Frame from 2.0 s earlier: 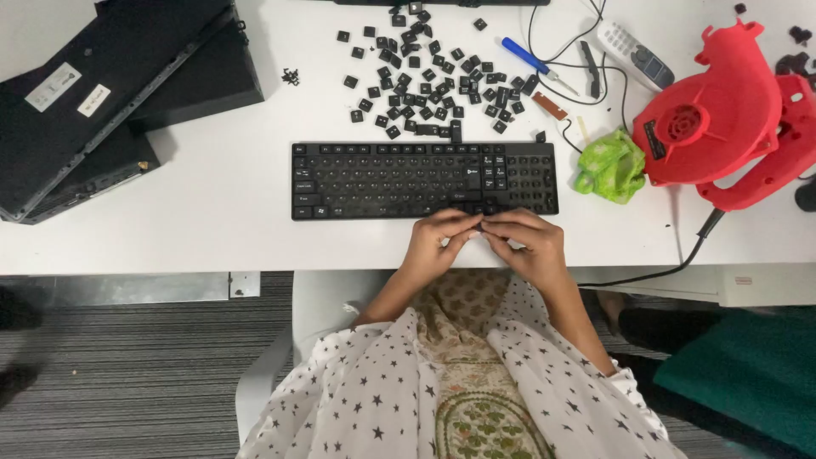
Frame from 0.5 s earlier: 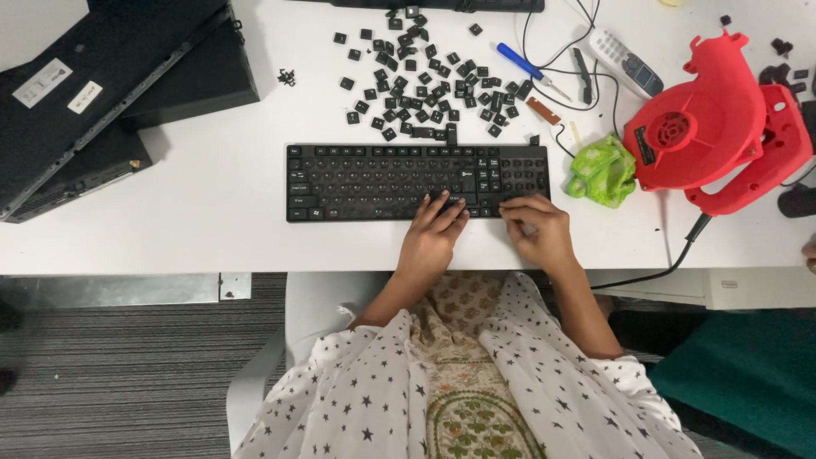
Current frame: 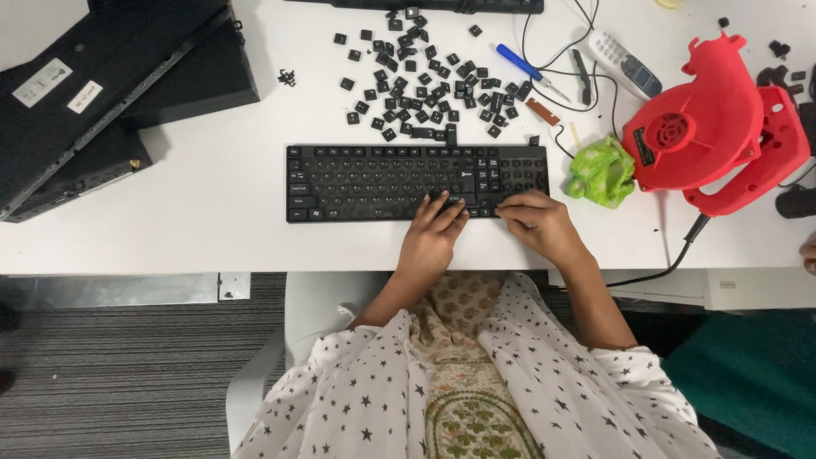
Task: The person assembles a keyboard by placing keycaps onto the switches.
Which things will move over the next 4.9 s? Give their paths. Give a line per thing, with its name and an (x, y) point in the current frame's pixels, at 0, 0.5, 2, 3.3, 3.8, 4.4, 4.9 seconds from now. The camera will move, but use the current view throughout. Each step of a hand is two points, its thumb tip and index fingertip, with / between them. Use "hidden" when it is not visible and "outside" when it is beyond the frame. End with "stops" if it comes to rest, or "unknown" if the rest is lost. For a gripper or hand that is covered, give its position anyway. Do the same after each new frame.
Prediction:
left hand: (450, 231)/(463, 214) (448, 231)/(461, 214) (447, 227)/(459, 206) (443, 227)/(458, 193) (436, 228)/(467, 195) (440, 223)/(463, 191) (433, 231)/(473, 194)
right hand: (506, 221)/(500, 211) (503, 220)/(499, 213) (626, 200)/(630, 188) (728, 231)/(739, 222) (728, 229)/(741, 221) (721, 230)/(734, 219) (721, 230)/(734, 220)

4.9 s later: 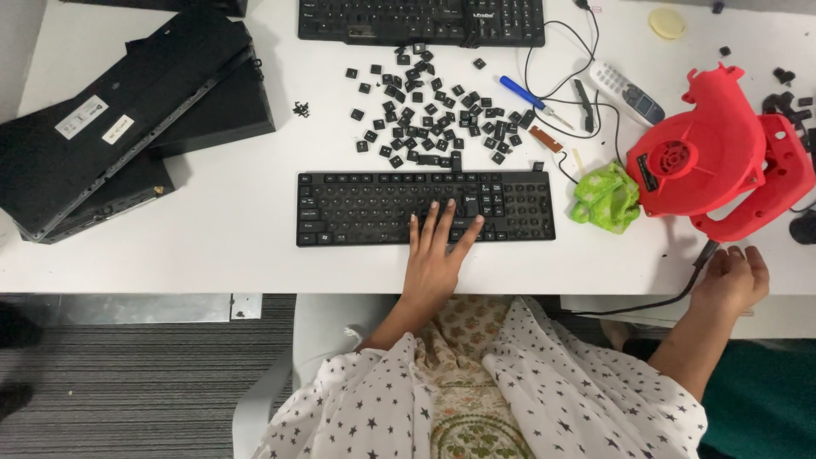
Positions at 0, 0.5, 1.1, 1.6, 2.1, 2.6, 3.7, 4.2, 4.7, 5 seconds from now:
small black keycap: hidden hidden hidden hidden (512, 222) (515, 220) (487, 229) (492, 225) stops
left hand: (441, 254)/(480, 219) (460, 245)/(450, 208) (458, 246)/(451, 208) (458, 247)/(453, 209) (460, 246)/(455, 211) (458, 245)/(457, 214) stops
right hand: (741, 258)/(756, 247) (753, 258)/(773, 250) (768, 307)/(764, 270) (752, 260)/(753, 256) (509, 233)/(515, 212) (513, 227)/(519, 211) (489, 234)/(485, 220) (492, 224)/(492, 217) (494, 226)/(498, 224) (494, 225)/(496, 222)

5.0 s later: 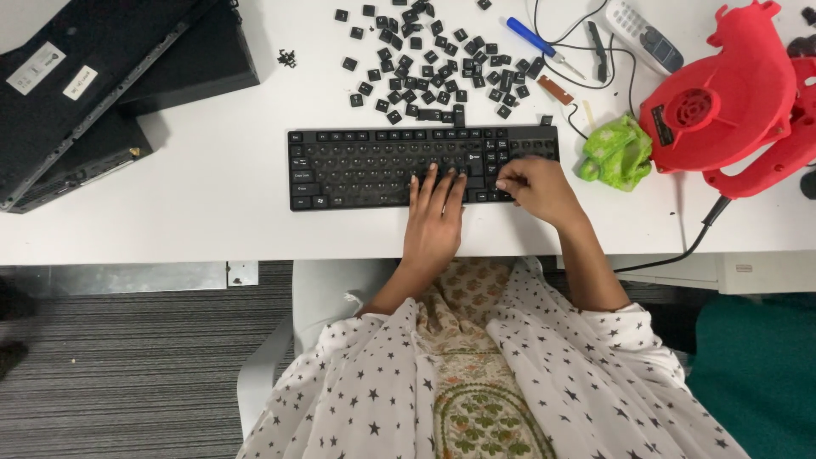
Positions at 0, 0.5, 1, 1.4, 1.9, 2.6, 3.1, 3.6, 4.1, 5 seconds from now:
left hand: (458, 203)/(459, 178) (453, 207)/(465, 182) (454, 209)/(466, 193) (456, 209)/(468, 191) (456, 206)/(469, 187) stops
right hand: (498, 183)/(500, 181) (495, 183)/(498, 176) (493, 182)/(501, 179) (499, 181)/(498, 176) (498, 191)/(492, 178) (506, 193)/(492, 183) (507, 188)/(492, 180) (494, 186)/(489, 175) (512, 158)/(512, 148) (573, 143)/(572, 129)

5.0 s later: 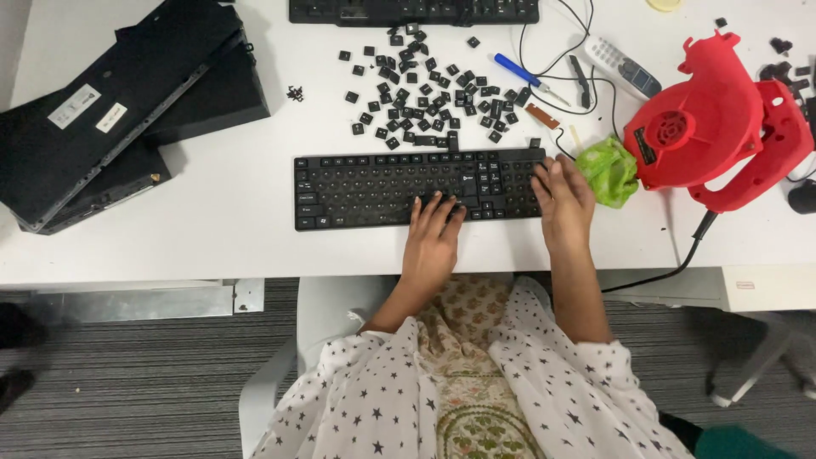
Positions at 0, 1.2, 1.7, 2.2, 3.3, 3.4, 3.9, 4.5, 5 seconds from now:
medium black keycap: (534, 143) (534, 143) (534, 143) (534, 143) (496, 156) (490, 159) (435, 194) (412, 203) (395, 211)
left hand: (448, 230)/(459, 210) (452, 231)/(463, 212) (450, 234)/(462, 214) (450, 233)/(462, 214) (444, 224)/(455, 207) (440, 223)/(451, 207) (429, 206)/(424, 188) (415, 210)/(411, 196) (391, 211)/(385, 195)
right hand: (558, 167)/(558, 156) (536, 196)/(525, 189) (537, 204)/(535, 193) (548, 142)/(549, 134) (507, 160)/(502, 153) (503, 161)/(497, 152) (446, 199)/(443, 186) (419, 215)/(413, 197) (403, 219)/(401, 204)

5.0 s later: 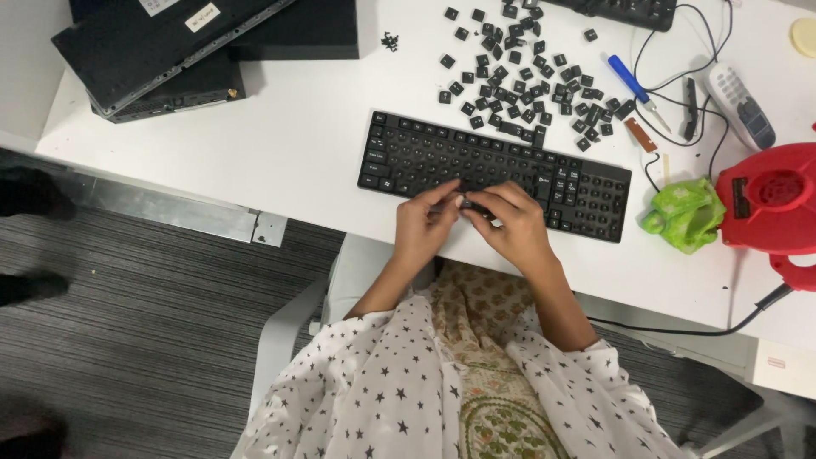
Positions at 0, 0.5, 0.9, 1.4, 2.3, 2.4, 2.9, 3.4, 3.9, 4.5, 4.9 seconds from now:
medium black keycap: (465, 203) (413, 189) (402, 189) (403, 188) (457, 184) (498, 196) (500, 215) (501, 219) (518, 223) stops
left hand: (458, 200)/(456, 180) (362, 154)/(359, 140) (370, 157)/(367, 144) (367, 161)/(365, 144) stops
right hand: (468, 213)/(473, 197) (410, 199)/(413, 182) (404, 197)/(407, 182) (403, 189)/(407, 183) (457, 189)/(457, 183) (500, 200)/(500, 194) (498, 216)/(500, 208) (496, 220)/(504, 211) (531, 202)/(533, 195) (552, 152)/(555, 139) (525, 153)/(537, 131)

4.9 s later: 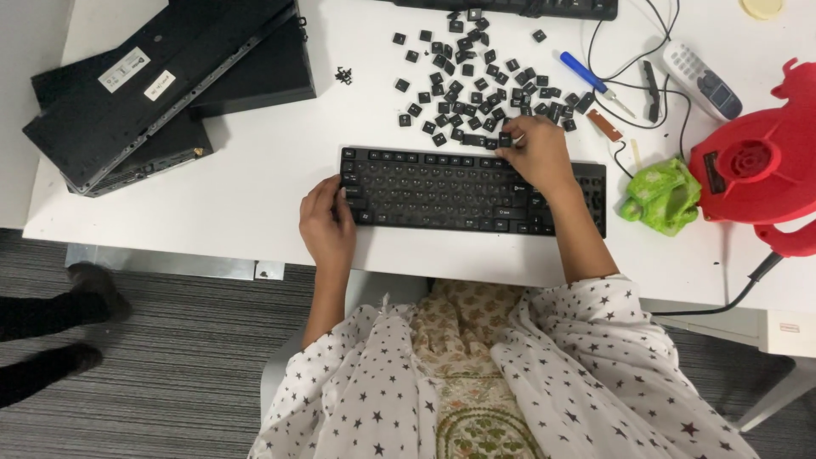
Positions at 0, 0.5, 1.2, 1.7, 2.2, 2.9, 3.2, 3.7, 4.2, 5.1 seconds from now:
long black keycap: (505, 143) (514, 151) (549, 181) (538, 191) (514, 192) (550, 213) (551, 208) (504, 197) (486, 206) (552, 194)
right hand: (497, 153)/(505, 129) (524, 146)/(522, 137) (560, 176)/(559, 168) (549, 187)/(547, 179) (524, 187)/(521, 178) (556, 206)/(560, 192) (557, 203)/(560, 188) (515, 191)/(508, 180) (496, 199)/(488, 189) (564, 187)/(562, 177)

